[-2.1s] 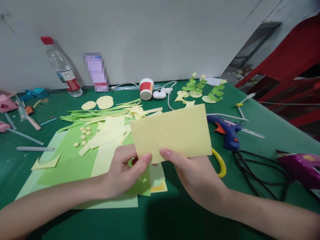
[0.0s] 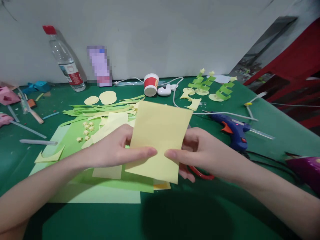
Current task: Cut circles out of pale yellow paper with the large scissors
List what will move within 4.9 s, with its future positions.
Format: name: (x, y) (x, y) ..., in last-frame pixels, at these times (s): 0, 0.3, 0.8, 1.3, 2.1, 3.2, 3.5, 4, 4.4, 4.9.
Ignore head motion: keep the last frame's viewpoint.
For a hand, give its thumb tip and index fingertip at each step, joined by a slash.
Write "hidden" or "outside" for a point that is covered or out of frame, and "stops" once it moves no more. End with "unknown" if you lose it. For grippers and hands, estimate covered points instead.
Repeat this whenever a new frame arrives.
pale yellow paper sheet: (159, 140) (152, 126) (152, 128) (151, 129) (152, 129) (164, 134) (164, 131) (165, 133) (168, 134) (166, 131)
left hand: (155, 152)/(156, 157) (150, 141)/(162, 139) (146, 146)/(164, 147) (146, 146)/(163, 142) (149, 144)/(160, 142) (167, 156)/(160, 167) (165, 150)/(172, 147) (165, 156)/(162, 154) (171, 155)/(163, 160) (166, 150)/(155, 159)
right hand: (164, 164)/(163, 162) (160, 168)/(169, 174) (159, 173)/(178, 187) (160, 173)/(177, 184) (161, 167)/(177, 184) (160, 147)/(157, 138) (163, 149)/(160, 134) (169, 147)/(168, 145) (169, 145)/(170, 147) (168, 142)/(165, 138)

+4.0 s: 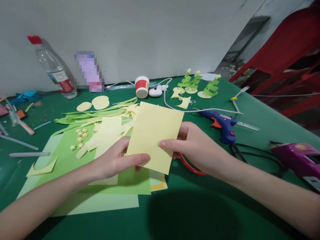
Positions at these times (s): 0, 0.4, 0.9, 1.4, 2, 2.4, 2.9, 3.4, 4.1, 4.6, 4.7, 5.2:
pale yellow paper sheet: (154, 136) (157, 136) (156, 134) (146, 136) (119, 111) (104, 96) (130, 114) stops
large scissors with red and yellow handles: (190, 165) (190, 165) (190, 165) (190, 165) (204, 132) (167, 150) (166, 155) (163, 153) (167, 154) stops
left hand: (155, 159)/(153, 157) (161, 158)/(155, 162) (157, 152)/(148, 162) (153, 148)/(152, 159) (133, 133)/(139, 130) (120, 121)/(111, 147) (138, 138)/(136, 158) (141, 137)/(137, 161) (141, 136)/(139, 158) (143, 137)/(139, 161) stops
right hand: (158, 150)/(157, 147) (159, 147)/(160, 149) (158, 144)/(154, 141) (187, 149)/(188, 139) (196, 137)/(201, 143) (162, 164)/(149, 161) (156, 163)/(142, 147) (157, 161)/(144, 150) (162, 176)/(148, 163) (158, 165)/(144, 152) (155, 165)/(145, 158) (161, 163)/(156, 164)

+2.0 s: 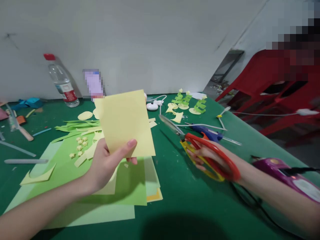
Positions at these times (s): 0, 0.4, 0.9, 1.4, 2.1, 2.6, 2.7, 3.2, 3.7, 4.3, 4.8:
pale yellow paper sheet: (126, 125) (116, 113) (134, 127) (133, 129) (133, 129) (134, 130) (134, 130) (134, 128) (136, 126) (137, 124) (140, 127)
large scissors with red and yellow handles: (193, 145) (158, 157) (157, 158) (153, 157) (155, 157) (155, 157) (154, 157) (155, 158) (157, 158) stops
left hand: (137, 143)/(141, 141) (128, 134)/(119, 154) (140, 148)/(138, 165) (143, 147)/(139, 167) (142, 146)/(140, 165) (144, 147)/(140, 168) (144, 147)/(139, 169) (145, 146)/(140, 167) (141, 147)/(135, 169) (140, 147)/(137, 163) (142, 151)/(138, 167)
right hand: (188, 149)/(192, 154) (159, 171)/(149, 169) (154, 170)/(142, 156) (155, 169)/(144, 159) (159, 183)/(147, 170) (156, 173)/(144, 161) (153, 173)/(144, 166) (158, 171)/(154, 172) (162, 174)/(159, 174) (160, 177)/(154, 174) unknown

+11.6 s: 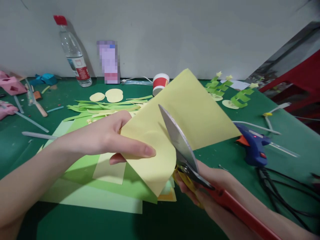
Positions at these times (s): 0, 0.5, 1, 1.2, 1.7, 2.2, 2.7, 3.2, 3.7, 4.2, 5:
pale yellow paper sheet: (173, 127) (173, 125) (146, 94) (169, 123) (189, 126) (213, 112) (233, 119) (234, 121) (228, 121) (213, 114) (172, 127)
large scissors with red and yellow handles: hidden hidden hidden (255, 122) (293, 123) hidden hidden hidden hidden hidden hidden
left hand: (154, 156)/(144, 158) (151, 154)/(147, 156) (148, 120)/(145, 123) (170, 147)/(156, 154) (196, 152)/(179, 158) (226, 144)/(207, 172) (229, 166)/(206, 193) (231, 175)/(211, 187) (223, 174)/(209, 186) (214, 165)/(194, 178) (162, 144)/(146, 152)

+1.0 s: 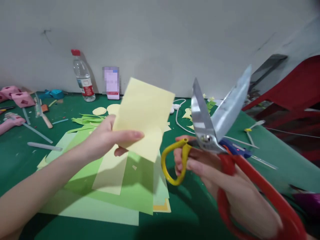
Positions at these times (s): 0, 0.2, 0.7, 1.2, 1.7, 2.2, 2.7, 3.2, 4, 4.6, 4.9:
pale yellow paper sheet: (143, 119) (160, 138) (174, 141) (185, 133) (194, 138) (195, 140) (193, 139) (187, 134) (162, 141) (167, 188) (173, 176)
large scissors with red and yellow handles: hidden (208, 141) (227, 142) (251, 138) (290, 149) (289, 149) (286, 148) (288, 148) (314, 113) (193, 169) (200, 157)
left hand: (145, 137)/(143, 138) (161, 156)/(151, 163) (178, 161)/(169, 166) (192, 154)/(187, 176) (192, 167)/(183, 188) (195, 174)/(186, 184) (192, 174)/(185, 184) (186, 168)/(177, 180) (155, 154)/(143, 161) (157, 196)/(157, 183) (166, 176)/(142, 175)

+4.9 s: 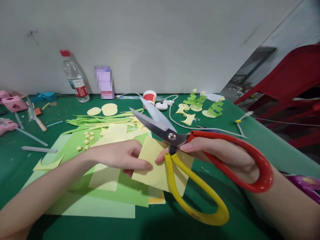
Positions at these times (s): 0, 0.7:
pale yellow paper sheet: (160, 168) (165, 160)
left hand: (154, 169)/(133, 170) (161, 162)/(135, 166)
right hand: (173, 146)/(157, 157) (178, 140)/(165, 156)

